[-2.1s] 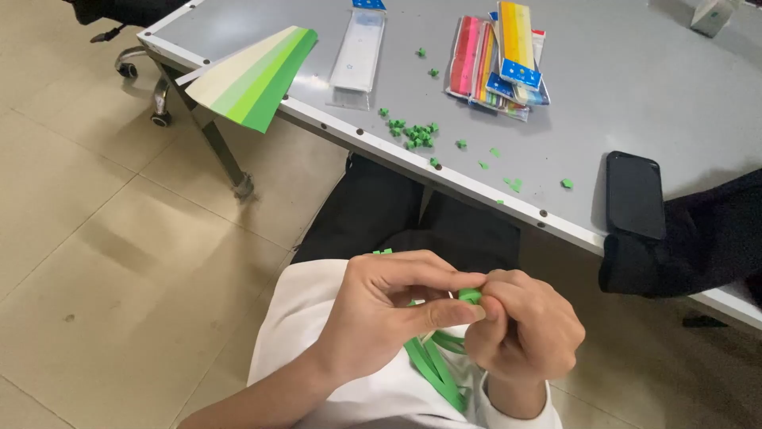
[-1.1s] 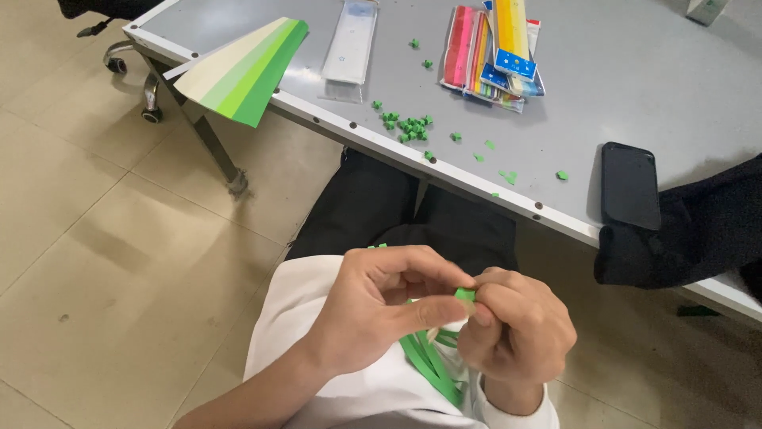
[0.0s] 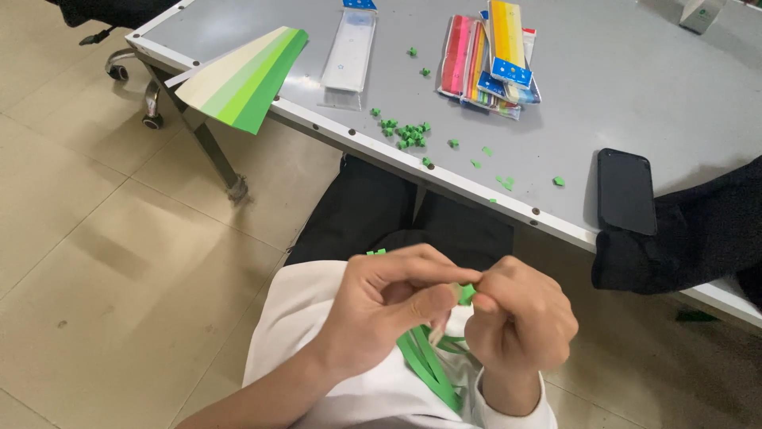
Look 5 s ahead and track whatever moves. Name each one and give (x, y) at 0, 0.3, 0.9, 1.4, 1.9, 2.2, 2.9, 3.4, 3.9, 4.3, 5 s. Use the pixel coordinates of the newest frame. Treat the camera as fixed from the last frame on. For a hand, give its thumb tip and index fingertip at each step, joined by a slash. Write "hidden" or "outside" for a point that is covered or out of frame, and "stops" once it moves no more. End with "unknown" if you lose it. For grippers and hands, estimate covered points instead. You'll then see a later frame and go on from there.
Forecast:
green paper strip: hidden hidden hidden hidden hidden hidden hidden (395, 257) (406, 266) (402, 297) (407, 292)
bunch of green paper strips: (426, 365) (426, 365) (426, 365) (426, 365) (426, 365) (426, 365) (405, 326) (396, 350) stops
left hand: (454, 295)/(472, 278) (451, 295)/(457, 278) (451, 303)/(457, 285) (451, 294)/(471, 280) (452, 297)/(459, 282) (451, 293)/(468, 271) (405, 144)/(403, 129) (368, 234)/(373, 240) (382, 254)/(381, 255) (400, 255)/(400, 289) (404, 320)/(400, 317)
right hand: (481, 299)/(479, 294) (474, 297)/(474, 283) (476, 299)/(474, 286) (477, 305)/(476, 297) (477, 293)/(476, 289) (486, 275)/(467, 294) (388, 278)/(410, 292) (399, 266)/(411, 275) (409, 262)/(412, 245) (412, 264)/(410, 263) (410, 258)/(399, 265)

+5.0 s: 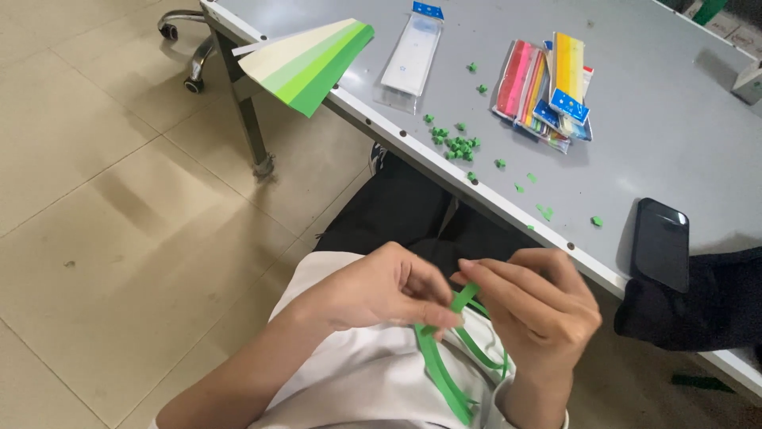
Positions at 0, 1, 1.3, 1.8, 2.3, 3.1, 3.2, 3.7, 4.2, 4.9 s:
green paper strip: (466, 297) (464, 282) (470, 288) (475, 270) (475, 258) (482, 268) (485, 270) (484, 268) (484, 273) (504, 277)
left hand: (457, 323)/(451, 320) (458, 284)/(473, 275) (459, 287)/(472, 284) (487, 284)/(462, 247) (479, 264)/(480, 249) (483, 276)/(489, 266) (483, 279)/(490, 269) (481, 278)/(494, 269) (486, 280)/(494, 269) (494, 292)/(509, 270)
right hand: (476, 264)/(464, 269) (465, 280)/(442, 297) (472, 269)/(456, 297) (485, 259)/(478, 266) (500, 271)/(496, 269) (507, 294)/(484, 271) (495, 292)/(485, 276) (499, 293)/(490, 282) (489, 285)/(486, 271) (505, 276)/(491, 275)

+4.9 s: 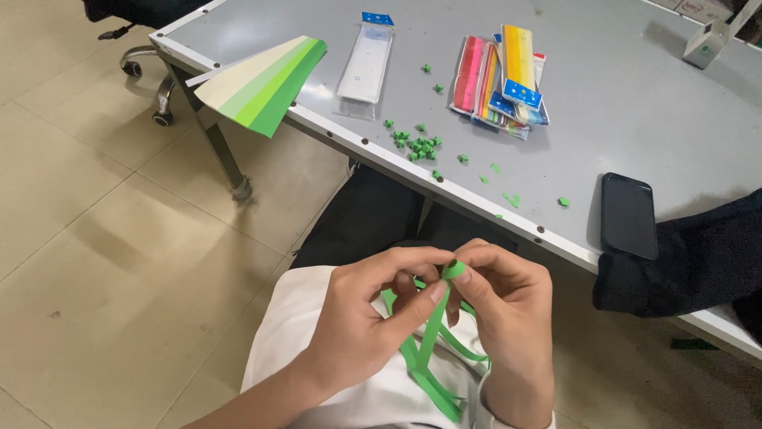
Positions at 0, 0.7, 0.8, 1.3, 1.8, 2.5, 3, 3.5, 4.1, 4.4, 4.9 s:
green paper strip: (452, 271) (458, 287) (459, 288) (453, 298) (439, 286) (447, 270) (455, 275) (449, 280) (449, 280) (447, 278) (441, 279)
left hand: (442, 287)/(454, 263) (446, 303)/(457, 274) (447, 302)/(457, 275) (437, 295)/(440, 289) (430, 286)/(429, 293) (437, 277)/(433, 288) (440, 284)/(442, 285) (435, 288)/(438, 279) (437, 293)/(441, 283) (436, 288)/(440, 281) (432, 274)/(431, 275)
right hand: (455, 269)/(444, 270) (458, 288)/(451, 280) (461, 288)/(448, 279) (448, 296)/(447, 298) (449, 280)/(441, 288) (475, 279)/(457, 283) (474, 277)/(467, 282) (462, 288)/(459, 299) (455, 283)/(448, 282) (458, 279)/(451, 278) (470, 282)/(441, 289)

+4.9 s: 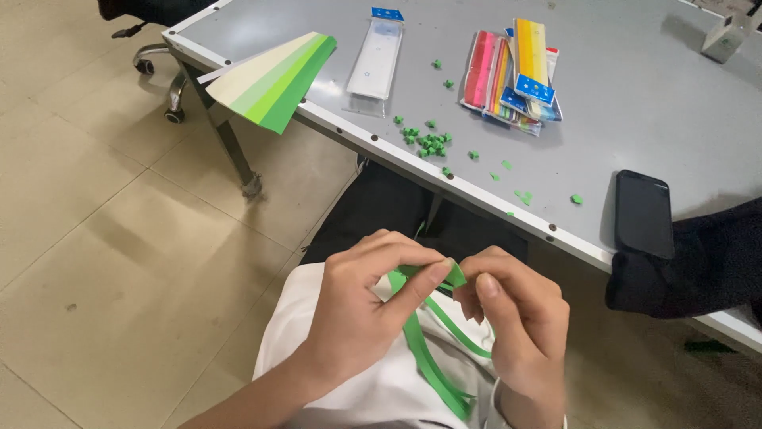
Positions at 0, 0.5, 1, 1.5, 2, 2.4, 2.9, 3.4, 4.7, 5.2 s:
green paper strip: (454, 275) (461, 277) (447, 270) (437, 263) (422, 271) (421, 280) (431, 286) (437, 268) (429, 280) (435, 288)
left hand: (446, 270)/(444, 271) (451, 280)/(455, 280) (440, 270)/(450, 251) (426, 259)/(431, 248) (397, 271)/(412, 272) (430, 286)/(429, 264) (429, 289)/(440, 268) (433, 274)/(433, 272) (425, 280)/(438, 262) (429, 279)/(433, 271)
right hand: (484, 278)/(454, 286) (467, 280)/(455, 286) (450, 295)/(439, 266) (446, 277)/(439, 277) (433, 283)/(420, 274) (431, 280)/(424, 294) (440, 287)/(431, 291) (439, 277)/(436, 272) (437, 282)/(426, 280) (443, 291)/(434, 291)

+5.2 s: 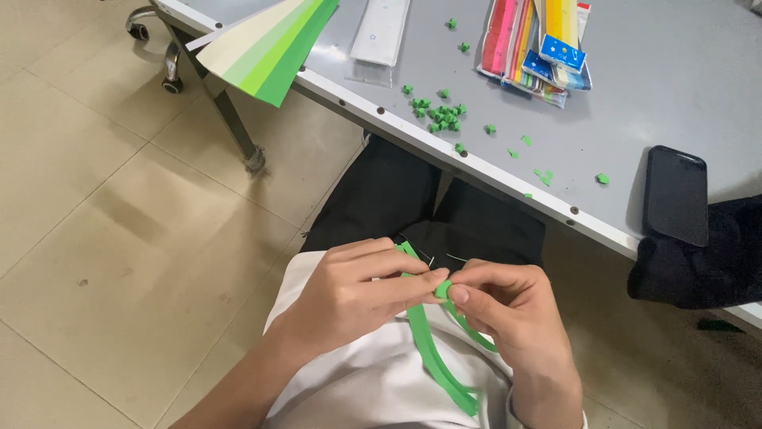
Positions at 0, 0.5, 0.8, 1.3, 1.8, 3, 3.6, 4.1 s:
green paper strip: (443, 290) (452, 263) (445, 265) (446, 278) (437, 268) (446, 258) (440, 277) (438, 270)
left hand: (436, 281)/(441, 274) (443, 269)/(450, 264) (430, 259)/(448, 256) (448, 285)/(453, 268) (432, 275)/(439, 253) (448, 270)/(452, 250) (433, 276)/(432, 273) (435, 280)/(436, 260)
right hand: (452, 290)/(442, 289) (455, 268)/(454, 271) (455, 268)/(443, 257) (451, 271)/(455, 297) (448, 268)/(438, 268) (459, 257)/(451, 263) (448, 274)/(442, 272) (449, 271)/(442, 272)

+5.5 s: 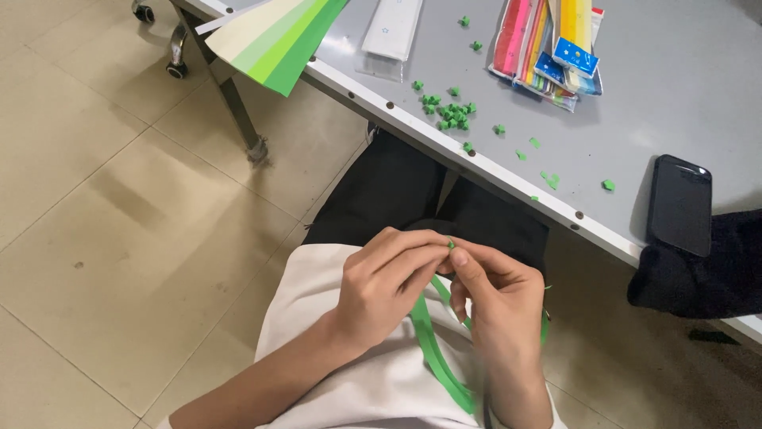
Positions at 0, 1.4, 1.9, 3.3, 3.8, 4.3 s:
green paper strip: (451, 247) (452, 266) (460, 271) (452, 284) stops
left hand: (439, 248)/(448, 248) (446, 275)/(454, 254) (454, 279)/(459, 259) (449, 294)/(455, 273) (446, 293)/(453, 282) (452, 291)/(453, 285)
right hand: (458, 252)/(445, 242) (463, 270)/(453, 270) (489, 285)/(465, 273) (462, 296)/(466, 277) (449, 296)/(457, 294) (455, 288)/(461, 277)

